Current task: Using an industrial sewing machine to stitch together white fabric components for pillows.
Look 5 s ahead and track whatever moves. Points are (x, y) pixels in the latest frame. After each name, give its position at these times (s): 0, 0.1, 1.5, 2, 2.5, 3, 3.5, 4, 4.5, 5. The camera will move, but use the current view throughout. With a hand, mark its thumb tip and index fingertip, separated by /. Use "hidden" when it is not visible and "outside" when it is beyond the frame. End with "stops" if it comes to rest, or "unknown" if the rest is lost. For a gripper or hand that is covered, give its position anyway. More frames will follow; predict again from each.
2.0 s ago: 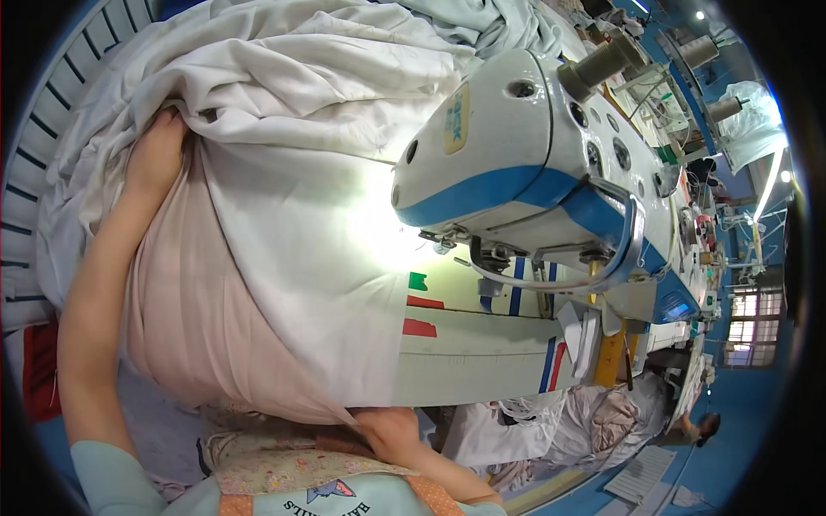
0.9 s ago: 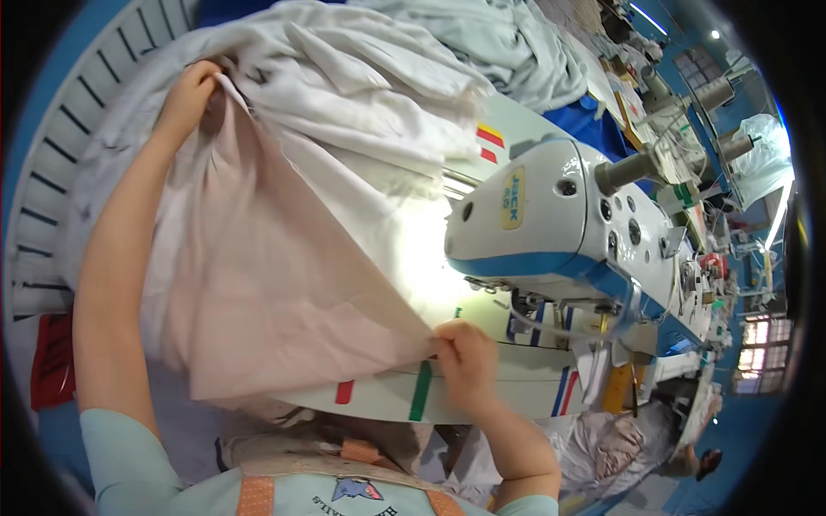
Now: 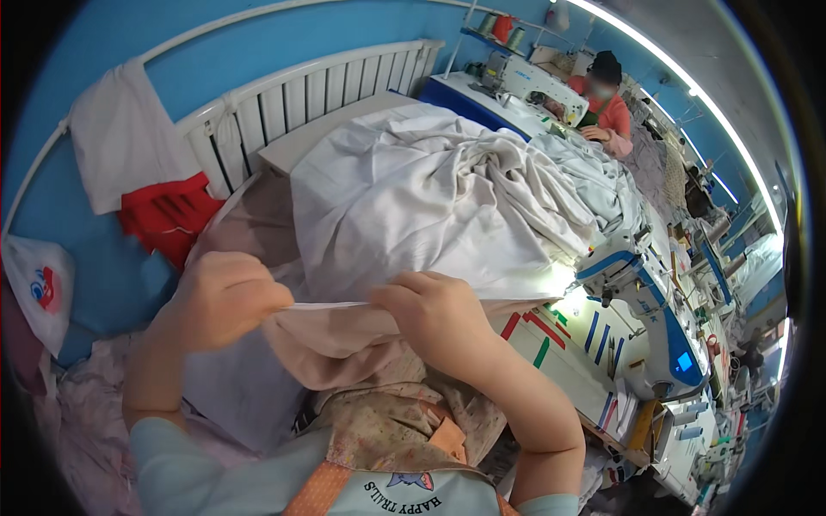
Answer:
large white and pale pink fabric: (419, 232) (411, 241) (470, 269) (477, 274) (480, 255) (492, 254) (505, 252) (512, 248) (497, 234) (477, 183)
left hand: (276, 311)/(278, 300) (280, 319)/(281, 308) (312, 190)/(322, 179) (419, 244)/(426, 241) (435, 217)/(439, 217) (462, 192)/(461, 190) (477, 175)/(478, 170) (485, 161)/(488, 156) (475, 144)/(477, 140) (254, 72)/(262, 74)
right hand: (398, 317)/(377, 294) (402, 318)/(385, 302) (577, 451)/(573, 447) (457, 449)/(454, 446) (453, 428)/(451, 426) (472, 416)/(471, 408) (492, 408)/(495, 398) (520, 377)/(524, 365) (539, 340)/(540, 332) (535, 287)/(533, 283)

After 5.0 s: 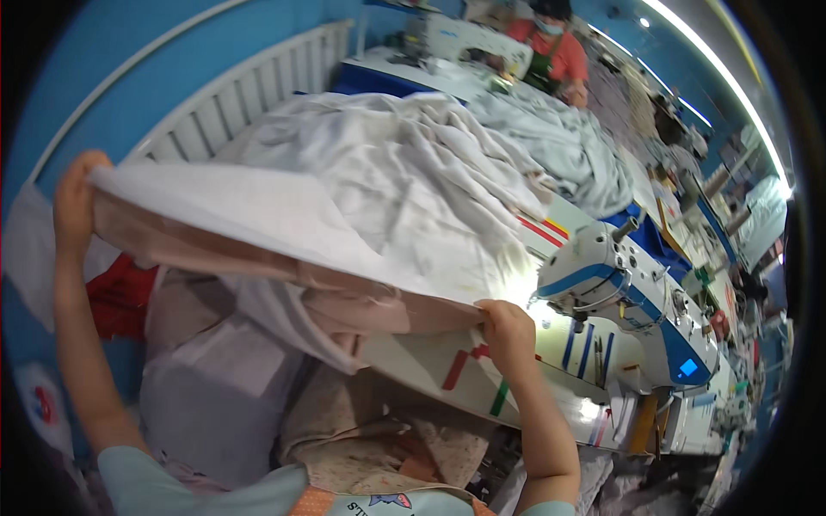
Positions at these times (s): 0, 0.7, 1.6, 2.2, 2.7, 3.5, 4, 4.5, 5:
large white and pale pink fabric: (361, 213) (254, 329) (267, 364) (311, 374) (321, 377) (286, 379) (212, 407) (218, 396) (272, 416)
left hand: (92, 175)/(105, 166) (155, 446)/(153, 434) (253, 469)/(250, 461) (275, 500)/(285, 491) (273, 503)/(285, 506) (222, 466)/(216, 462) (103, 421)/(102, 427) (107, 428)/(101, 428) (106, 326)/(119, 328)
right hand: (484, 312)/(480, 307) (274, 437)/(246, 420) (481, 484)/(460, 477) (559, 493)/(549, 490) (552, 491)/(547, 485) (515, 487)/(505, 482) (389, 492)/(368, 490) (335, 476)/(314, 470) (511, 484)/(497, 469)

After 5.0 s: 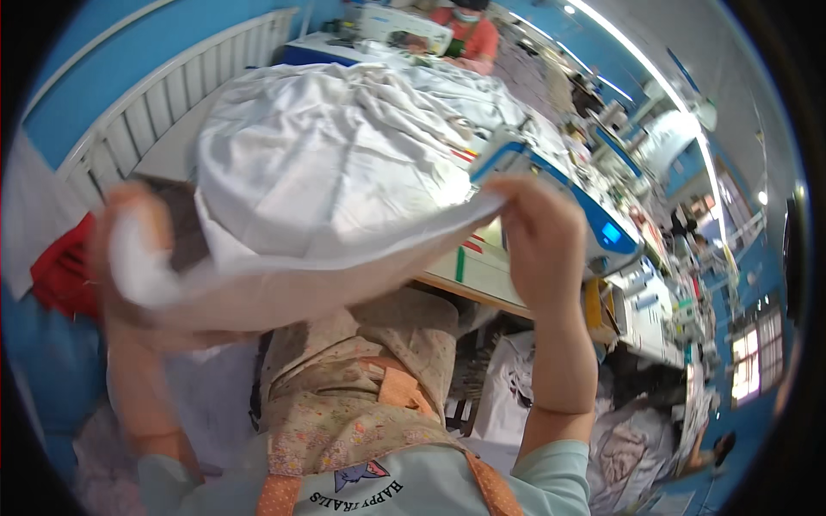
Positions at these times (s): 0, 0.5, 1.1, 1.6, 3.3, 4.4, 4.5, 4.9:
large white and pale pink fabric: (323, 187) (377, 184) (371, 192) (372, 183) (388, 146) (364, 192) stops
left hand: (112, 208)/(124, 212) (305, 223)/(302, 223) (326, 219)/(328, 212) (341, 206)/(340, 201) (292, 78)/(291, 87) (304, 207)/(299, 203) (304, 196)/(299, 192) (328, 156)/(324, 154)
right hand: (499, 213)/(485, 193) (443, 377)/(435, 368) (413, 373)/(405, 373) (415, 364)/(411, 365) (451, 253)/(448, 247) (411, 379)/(408, 372) stops

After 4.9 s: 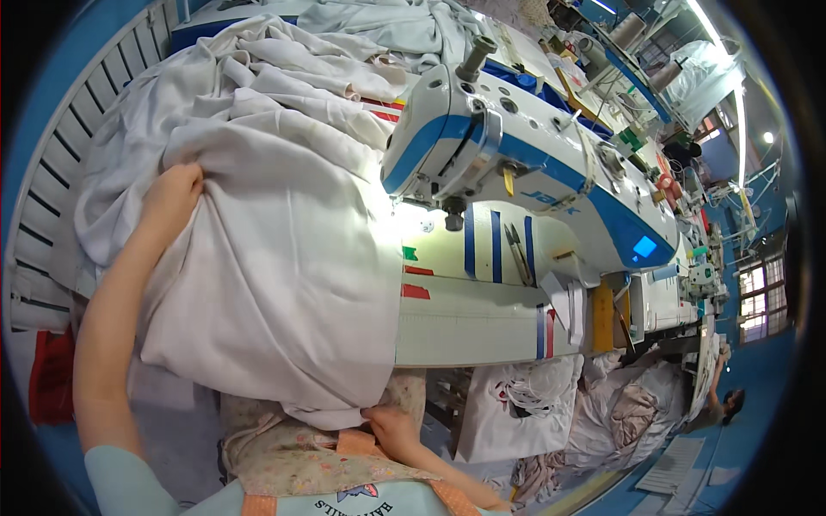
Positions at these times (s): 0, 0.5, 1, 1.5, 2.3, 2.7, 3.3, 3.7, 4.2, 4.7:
large white and pale pink fabric: (258, 206) (270, 203) (270, 199) (279, 186) (270, 203) (258, 202) (217, 178) (227, 201) (235, 216) (232, 210)
left hand: (198, 183)/(192, 182) (190, 190)/(192, 178) (207, 148)/(213, 131) (225, 114)/(232, 94) (272, 378)/(273, 348) (341, 409)/(342, 392) (339, 265)/(340, 248) (337, 389)/(306, 323) (346, 380)/(355, 363) (379, 394)/(363, 362)
right hand: (371, 420)/(365, 412) (371, 403)/(366, 393) (378, 401)/(370, 396) (378, 405)/(373, 395) (389, 373)/(377, 367) (391, 377)/(382, 369) (430, 305)/(422, 300) (383, 321)/(382, 326) (380, 365)/(386, 367) (411, 336)/(410, 346)

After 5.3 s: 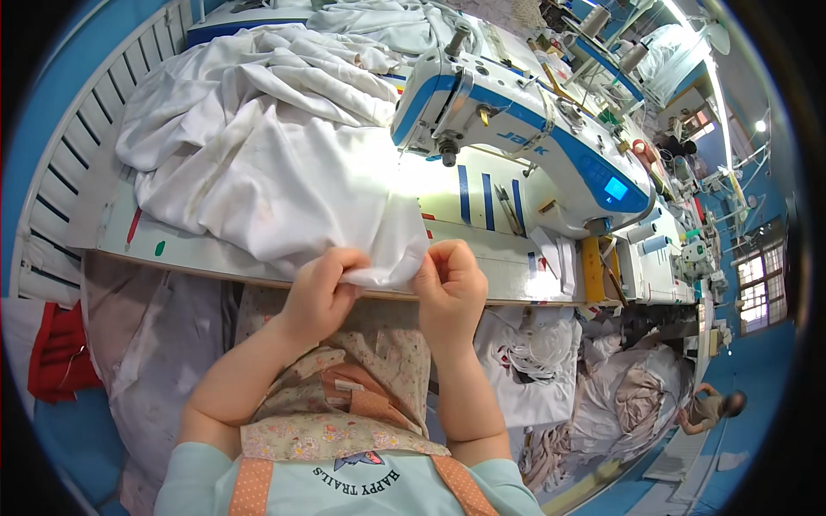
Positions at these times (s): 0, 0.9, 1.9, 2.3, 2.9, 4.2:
large white and pale pink fabric: (277, 148) (260, 160) (275, 178) (277, 167) (274, 165) (298, 137)
left hand: (354, 280)/(360, 259) (334, 295)/(343, 296) (365, 370)/(377, 358) (371, 378)/(377, 365) (296, 372)/(308, 344) (312, 172)/(321, 156)
right hand: (415, 251)/(423, 263) (369, 298)/(377, 277) (401, 367)/(401, 356) (392, 355)/(393, 347) (377, 343)/(376, 339) (397, 305)/(392, 290)

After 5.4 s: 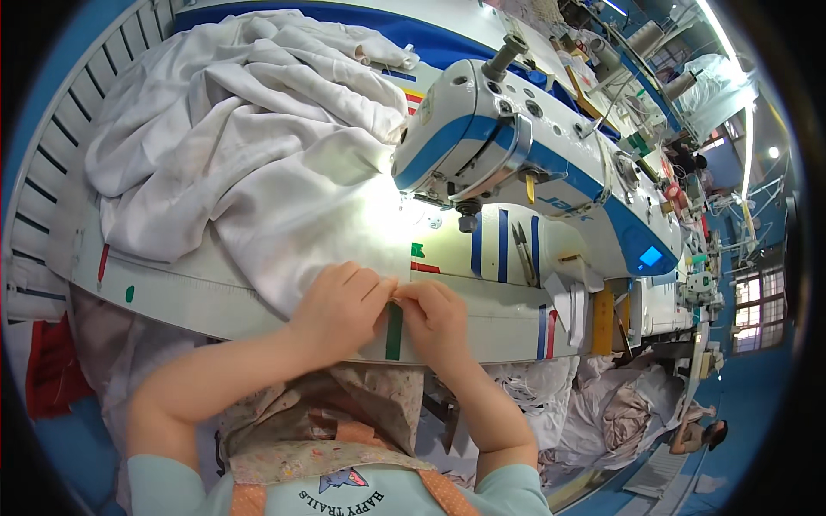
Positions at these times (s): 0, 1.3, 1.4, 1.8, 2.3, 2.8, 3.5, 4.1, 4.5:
large white and pale pink fabric: (252, 155) (267, 137) (263, 142) (255, 145) (254, 144) (244, 120) (125, 165) (77, 255) (99, 305)
left hand: (368, 322)/(379, 298) (370, 223)/(371, 221) (372, 221)/(371, 220) (378, 217)/(375, 213) (373, 216)/(378, 215) (280, 150)/(282, 149) unknown
right hand: (399, 301)/(399, 295) (428, 256)/(425, 246) (426, 254)/(428, 246) (413, 233)/(421, 228) (418, 226)/(422, 223) (435, 245)/(436, 240) (165, 165)/(156, 149) (618, 385)/(620, 342) (517, 421)/(537, 372)

